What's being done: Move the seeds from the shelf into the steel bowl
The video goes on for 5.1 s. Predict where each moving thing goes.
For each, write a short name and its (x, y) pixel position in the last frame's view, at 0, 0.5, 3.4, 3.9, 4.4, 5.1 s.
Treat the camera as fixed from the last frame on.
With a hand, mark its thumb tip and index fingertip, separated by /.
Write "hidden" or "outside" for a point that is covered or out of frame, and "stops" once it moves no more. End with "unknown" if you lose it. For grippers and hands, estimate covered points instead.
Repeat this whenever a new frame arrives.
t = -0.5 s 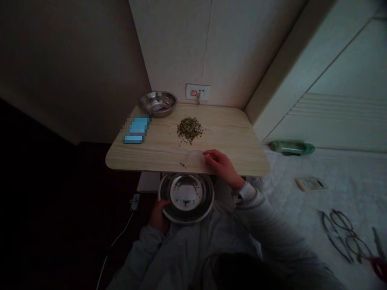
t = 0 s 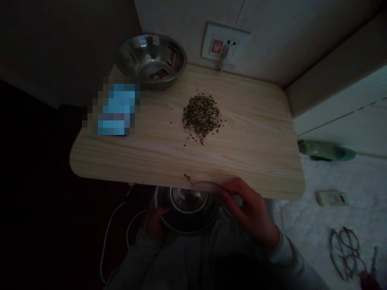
clear plastic protractor: (207, 189) (187, 179) (233, 166) (232, 168) (218, 182) (230, 158)
shallow steel bowl: (188, 209) (186, 205) hidden (192, 205) stops
right hand: (224, 198)/(218, 190) (202, 191)/(195, 183) (249, 169)/(245, 166) (249, 170)/(245, 168) (233, 186)/(227, 182) (246, 162)/(243, 159)

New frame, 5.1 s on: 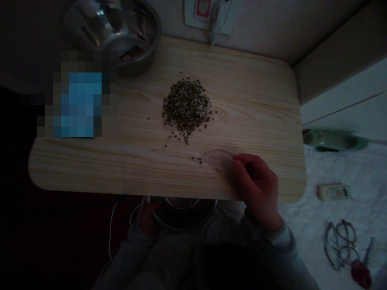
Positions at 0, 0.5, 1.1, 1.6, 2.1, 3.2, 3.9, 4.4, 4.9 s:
clear plastic protractor: (218, 160) (215, 166) (214, 169) (208, 173) (200, 183) (223, 164) (208, 173) (206, 180) (208, 171)
right hand: (236, 166)/(233, 161) (233, 172)/(230, 166) (233, 176)/(230, 170) (226, 178)/(221, 172) (217, 187)/(212, 182) (241, 174)/(238, 167) (226, 182)/(222, 176) (225, 187)/(221, 182) (224, 179)/(223, 172)

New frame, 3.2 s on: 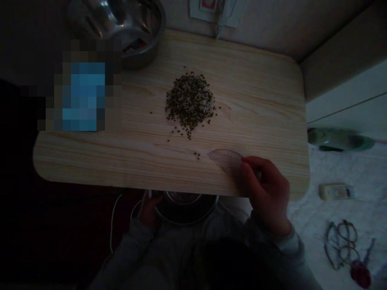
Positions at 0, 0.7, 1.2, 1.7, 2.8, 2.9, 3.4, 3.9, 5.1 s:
clear plastic protractor: (226, 160) (211, 169) (209, 175) (210, 166) (220, 153) (220, 153) (218, 160) (216, 159) (215, 155)
right hand: (244, 169)/(241, 163) (229, 178)/(225, 172) (227, 182)/(223, 177) (226, 174)/(225, 168) (239, 159)/(237, 154) (238, 159)/(236, 155) (236, 166)/(235, 160) (235, 166)/(232, 160) (233, 161)/(231, 157)

